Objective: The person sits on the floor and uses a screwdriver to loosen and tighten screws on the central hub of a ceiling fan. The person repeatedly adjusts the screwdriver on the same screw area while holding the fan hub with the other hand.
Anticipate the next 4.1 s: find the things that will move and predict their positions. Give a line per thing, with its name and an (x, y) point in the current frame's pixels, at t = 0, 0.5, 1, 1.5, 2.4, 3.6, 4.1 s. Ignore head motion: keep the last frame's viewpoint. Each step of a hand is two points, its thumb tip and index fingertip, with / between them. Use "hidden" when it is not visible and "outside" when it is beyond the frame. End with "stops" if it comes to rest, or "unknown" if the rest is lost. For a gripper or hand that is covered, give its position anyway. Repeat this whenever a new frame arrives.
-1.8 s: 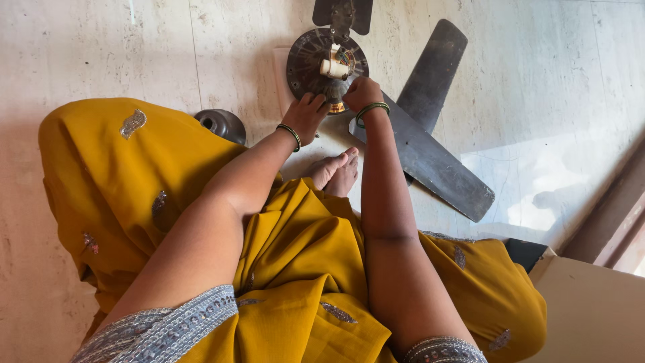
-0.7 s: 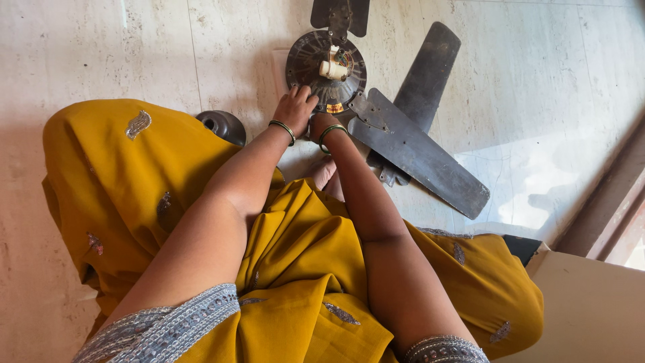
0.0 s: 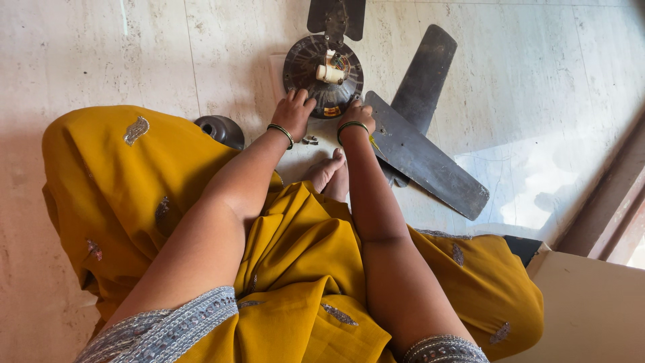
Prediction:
detached dark fan blade: (425, 158) (441, 161) (462, 135) (396, 87) (391, 37) (407, 83) (415, 92)
yellow-handled screwdriver: (373, 141) (393, 138) (451, 131) (451, 128) (449, 123) (428, 150) hidden
left hand: (303, 115)/(311, 106) (304, 116)/(313, 105) (327, 92)/(322, 85) (338, 61)/(367, 94) (346, 87)/(350, 48) (318, 99)/(316, 90) (313, 98)/(310, 90)
right hand: (345, 118)/(361, 104) (369, 107)/(372, 104) (433, 80)/(424, 75) (400, 80)/(399, 75) (438, 61)/(434, 77) (419, 115)/(427, 113) (414, 134)/(419, 141)

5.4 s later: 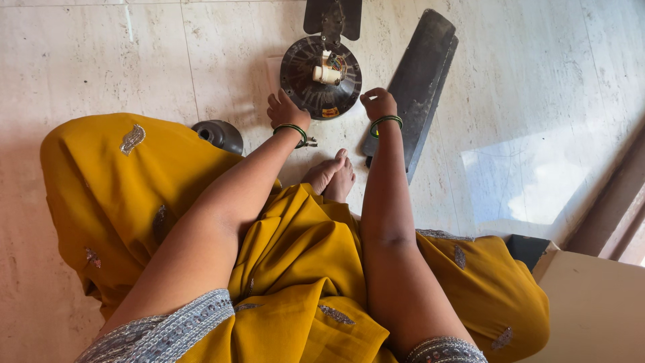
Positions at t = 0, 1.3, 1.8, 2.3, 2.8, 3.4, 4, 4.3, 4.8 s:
yellow-handled screwdriver: (374, 131) (363, 141) (360, 133) (361, 136) (361, 139) (363, 136) (367, 142) (369, 140) (363, 138)
left hand: (303, 112)/(279, 89) (309, 104)/(280, 68) (303, 101)/(281, 59) (323, 116)/(301, 85) (326, 121)/(305, 84) (318, 113)/(303, 77) (305, 110)/(300, 72) (303, 109)/(302, 73) (298, 108)/(301, 70)
right hand: (361, 98)/(366, 97) (349, 96)/(357, 94) (344, 104)/(349, 111) (344, 108)/(348, 115) (348, 99)/(365, 88) (344, 105)/(358, 103) (349, 99)/(349, 115) (359, 97)/(361, 101) (351, 106)/(355, 103)

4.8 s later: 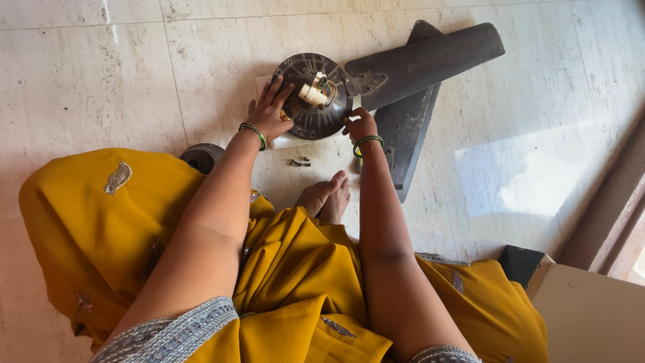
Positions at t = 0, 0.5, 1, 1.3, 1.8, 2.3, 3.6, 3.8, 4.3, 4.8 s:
yellow-handled screwdriver: (358, 152) (357, 154) (351, 156) (347, 157) hidden hidden (349, 125) (363, 126) (397, 129) (380, 119)
left hand: (289, 125)/(291, 86) (285, 121)/(292, 83) (283, 114)/(286, 76) (279, 109)/(276, 72) (279, 105)/(273, 73) (283, 110)/(275, 79) (300, 155)/(304, 122) (298, 155)/(303, 123) (296, 156)/(307, 126) (290, 163)/(302, 123)
right hand: (344, 119)/(349, 116) (338, 123)/(340, 132) (335, 126)/(335, 139) (330, 127)/(330, 145) (321, 129)/(321, 147) (315, 131)/(314, 145) (355, 114)/(355, 107) (364, 109)/(372, 105) (415, 116)/(420, 117) (389, 120)/(395, 114)

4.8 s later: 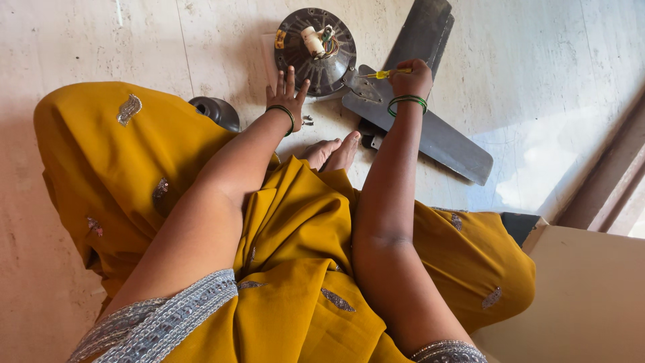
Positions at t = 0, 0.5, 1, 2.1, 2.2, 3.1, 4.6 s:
yellow-handled screwdriver: (384, 74) (370, 72) (365, 74) (365, 72) (364, 73) (356, 68) (362, 71)
right hand: (393, 74)/(399, 68) (377, 68)/(386, 65) (370, 68)/(381, 66) (368, 65)/(381, 67) (368, 65)/(381, 67) (361, 62)/(371, 60) (369, 67)/(377, 63)

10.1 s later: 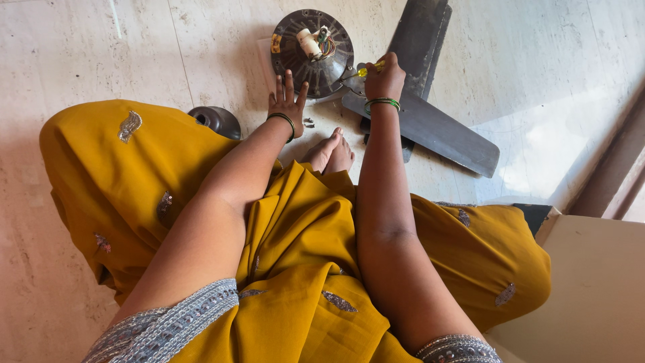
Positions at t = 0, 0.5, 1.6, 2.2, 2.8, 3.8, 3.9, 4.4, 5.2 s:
right hand: (369, 65)/(381, 64) (364, 63)/(374, 62) (361, 50)/(381, 55) (368, 59)/(378, 55) (371, 51)/(378, 58) (368, 56)/(377, 57) (364, 58)/(372, 56) stops

